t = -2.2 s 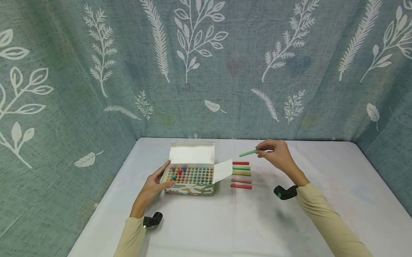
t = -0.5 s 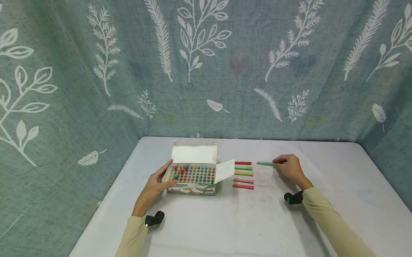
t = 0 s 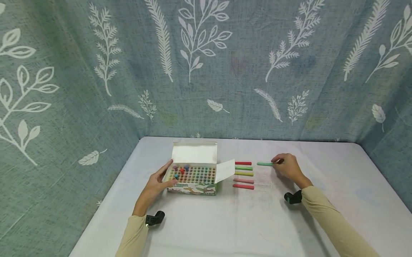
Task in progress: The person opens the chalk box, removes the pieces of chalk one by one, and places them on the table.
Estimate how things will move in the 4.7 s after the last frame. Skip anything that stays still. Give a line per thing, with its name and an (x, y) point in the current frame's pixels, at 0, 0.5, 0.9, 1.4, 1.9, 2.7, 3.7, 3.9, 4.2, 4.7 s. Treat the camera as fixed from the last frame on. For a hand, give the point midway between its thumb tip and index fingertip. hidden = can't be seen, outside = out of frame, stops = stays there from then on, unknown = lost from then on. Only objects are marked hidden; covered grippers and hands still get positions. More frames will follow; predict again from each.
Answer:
right hand: (264, 162) (259, 159) (249, 156) (233, 155) (217, 158) (191, 166) (177, 167) stops

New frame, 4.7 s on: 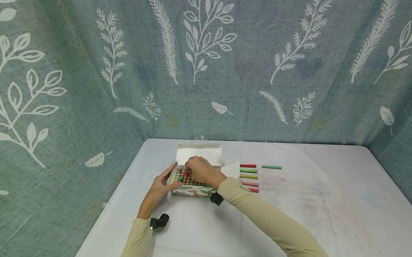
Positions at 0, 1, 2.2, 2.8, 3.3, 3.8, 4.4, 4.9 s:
blue chalk stick: (190, 170) (192, 167) (211, 157) (230, 154) (244, 154) (255, 155) (266, 158) (270, 163)
right hand: (183, 172) (182, 162) (206, 153) (228, 151) (242, 150) (254, 152) (265, 156) (270, 161)

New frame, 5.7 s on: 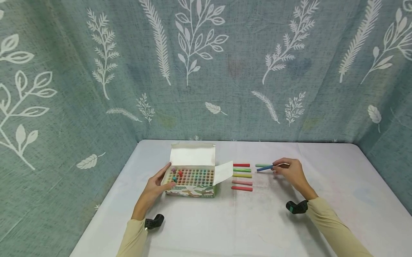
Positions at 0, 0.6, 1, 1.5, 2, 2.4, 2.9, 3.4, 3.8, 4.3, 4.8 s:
right hand: (264, 165) (266, 169) (266, 170) (264, 170) (259, 165) (247, 162) (233, 161) (220, 161) (207, 162) (193, 164) (182, 167)

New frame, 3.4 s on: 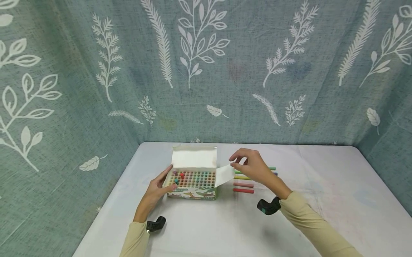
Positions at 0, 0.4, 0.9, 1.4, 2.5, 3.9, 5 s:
red chalk stick: (182, 176) (182, 176) (182, 176) (182, 176) (182, 176) (183, 175) (202, 163)
right hand: (222, 163) (209, 163) (195, 166) (185, 169) (175, 176) (173, 169) (196, 158)

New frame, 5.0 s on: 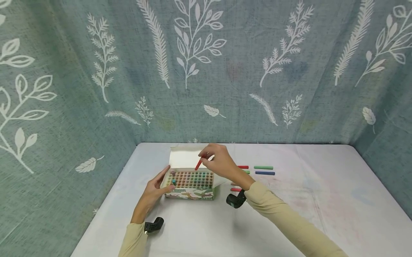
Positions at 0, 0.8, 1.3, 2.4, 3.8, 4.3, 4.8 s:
red chalk stick: (200, 163) (222, 158) (237, 158) (259, 164) (266, 178) stops
right hand: (193, 158) (220, 153) (237, 154) (261, 161) (266, 175) (265, 177) (262, 175)

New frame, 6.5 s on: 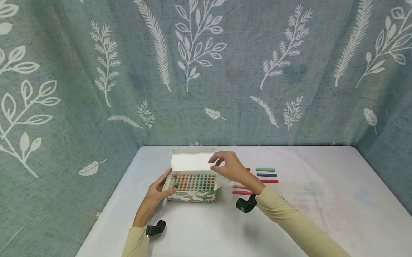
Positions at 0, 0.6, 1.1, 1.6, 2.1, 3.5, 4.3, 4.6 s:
purple chalk stick: (174, 176) (174, 176) (174, 176) (174, 176) (174, 176) (180, 170) (194, 169) (201, 167)
right hand: (202, 166) (184, 168) (174, 170) (166, 175) (166, 176) (169, 166) (188, 165) (197, 163)

